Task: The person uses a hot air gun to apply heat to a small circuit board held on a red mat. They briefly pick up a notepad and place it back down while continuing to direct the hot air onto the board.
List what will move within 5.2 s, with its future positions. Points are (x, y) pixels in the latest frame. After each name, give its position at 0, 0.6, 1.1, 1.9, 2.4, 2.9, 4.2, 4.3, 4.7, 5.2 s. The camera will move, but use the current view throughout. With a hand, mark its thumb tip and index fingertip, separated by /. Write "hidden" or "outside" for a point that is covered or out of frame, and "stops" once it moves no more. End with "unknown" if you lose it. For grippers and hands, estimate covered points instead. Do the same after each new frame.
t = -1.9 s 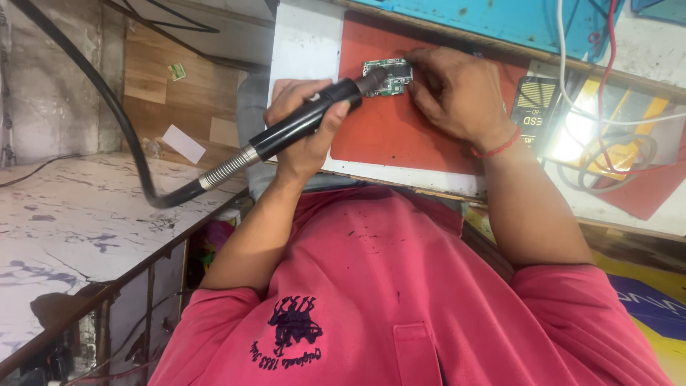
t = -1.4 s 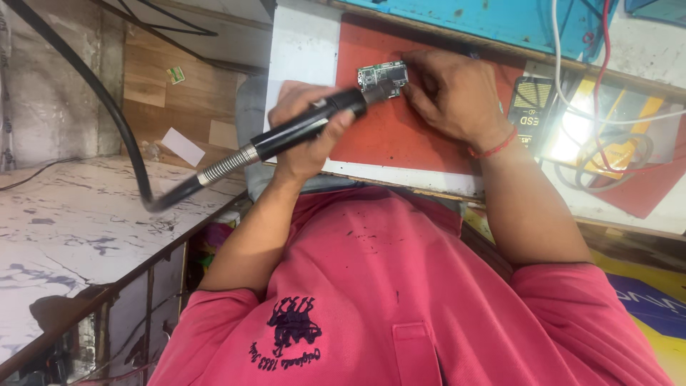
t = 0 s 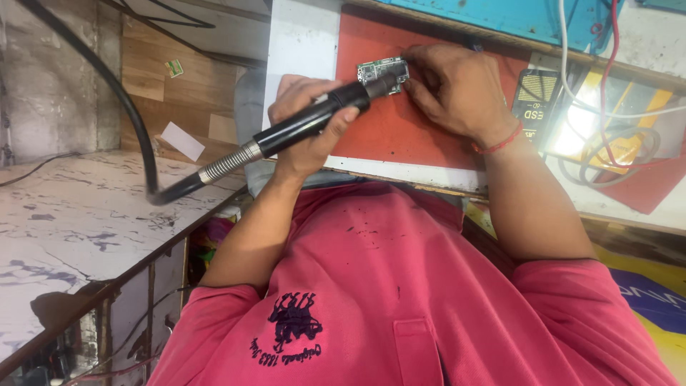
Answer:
black hot air gun: (313, 118) (301, 111) (303, 111) (308, 120) (308, 118) (302, 118) (304, 121) (298, 120) (304, 125) (304, 122)
left hand: (358, 112)/(341, 89) (338, 93)/(319, 76) (344, 96)/(326, 77) (354, 111)/(336, 85) (351, 109)/(336, 89) (343, 107)/(329, 87) (349, 116)/(335, 94) (335, 105)/(321, 86) (350, 116)/(336, 95) (348, 112)/(333, 91)

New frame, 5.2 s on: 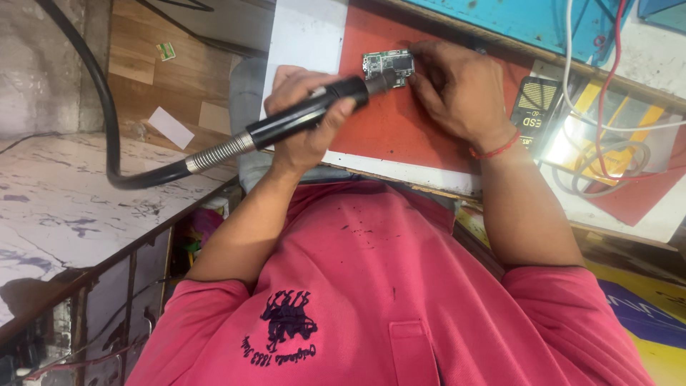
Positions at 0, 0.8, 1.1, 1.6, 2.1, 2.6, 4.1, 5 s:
black hot air gun: (307, 113) (296, 100) (304, 108) (312, 114) (307, 115) (312, 114) (306, 104) (303, 107)
left hand: (353, 105)/(338, 82) (332, 84)/(320, 68) (350, 100)/(337, 79) (362, 112)/(345, 87) (358, 108)/(341, 85) (362, 107)/(345, 84) (346, 90)/(328, 72) (349, 99)/(334, 79)

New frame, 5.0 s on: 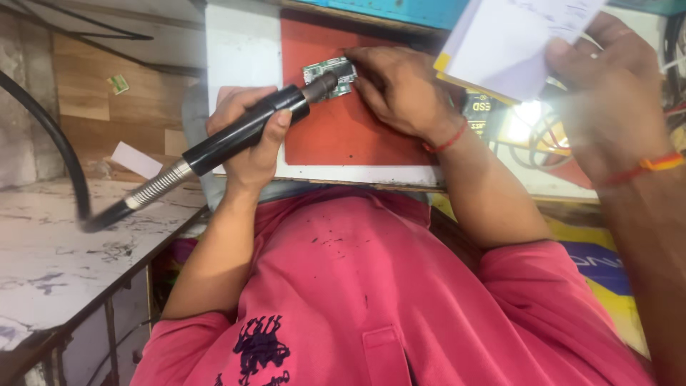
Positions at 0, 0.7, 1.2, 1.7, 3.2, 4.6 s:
white notepad with yellow cover: (514, 41) (514, 41) (514, 41) (514, 41) (514, 41) (513, 26)
left hand: (290, 115)/(274, 96) (282, 119)/(269, 99) (301, 121)/(287, 102) (298, 124)/(286, 104) (280, 113)/(275, 93) (287, 112)/(279, 90)
right hand: (357, 78)/(348, 49) (362, 84)/(354, 53) (364, 83)/(358, 53) (367, 81)/(358, 52) (375, 90)/(366, 55) (528, 64)/(529, 38)

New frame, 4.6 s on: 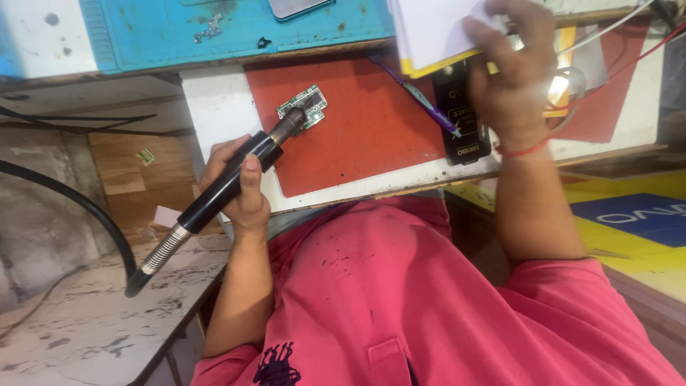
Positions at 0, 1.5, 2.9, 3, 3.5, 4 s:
white notepad with yellow cover: (450, 21) (440, 7) (437, 6) (437, 6) (436, 1) outside
right hand: (480, 50)/(468, 29) (413, 58)/(456, 5) (410, 54)/outside (409, 54)/outside (403, 55)/outside (404, 56)/outside

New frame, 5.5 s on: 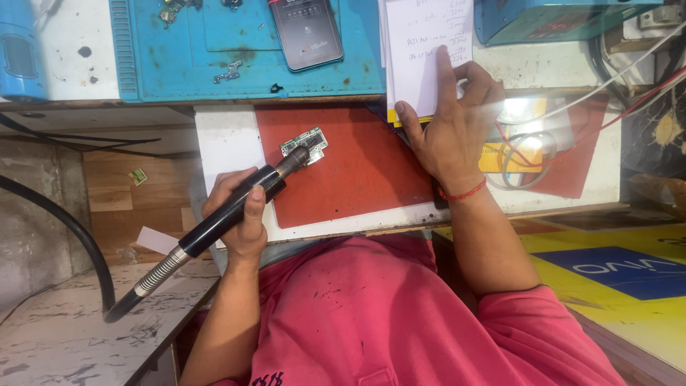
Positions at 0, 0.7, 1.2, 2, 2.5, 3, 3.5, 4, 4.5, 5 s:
black hot air gun: (233, 211) (239, 231) (235, 214) (238, 217) (238, 215) (241, 215) (243, 213) (238, 211) (249, 208) (249, 216)
white notepad with yellow cover: (429, 54) (429, 86) (429, 50) (433, 46) (438, 55) (441, 55) (457, 71) stops
left hand: (261, 189)/(257, 172) (268, 205)/(263, 190) (264, 197)/(260, 180) (262, 196)/(260, 182) (267, 192)/(261, 176) (267, 194)/(262, 176) (273, 191)/(268, 179) (266, 187)/(261, 175) (282, 187)/(274, 175) (282, 195)/(274, 178)
right hand: (397, 102)/(448, 50) (388, 147)/(438, 90) (397, 122)/(438, 80) (398, 114)/(448, 67) (394, 118)/(443, 61) (411, 105)/(469, 58) (374, 149)/(370, 133) (348, 162)/(333, 129) (336, 149)/(326, 125) (337, 149)/(329, 125)

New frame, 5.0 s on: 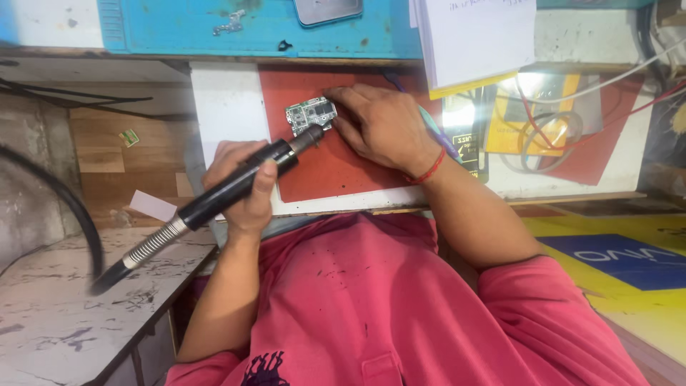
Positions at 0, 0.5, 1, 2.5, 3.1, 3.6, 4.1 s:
left hand: (275, 164)/(267, 146) (277, 159)/(268, 145) (279, 162)/(270, 144) (248, 151)/(242, 140) (273, 160)/(269, 149) (267, 158)/(263, 144) (257, 150)/(247, 137)

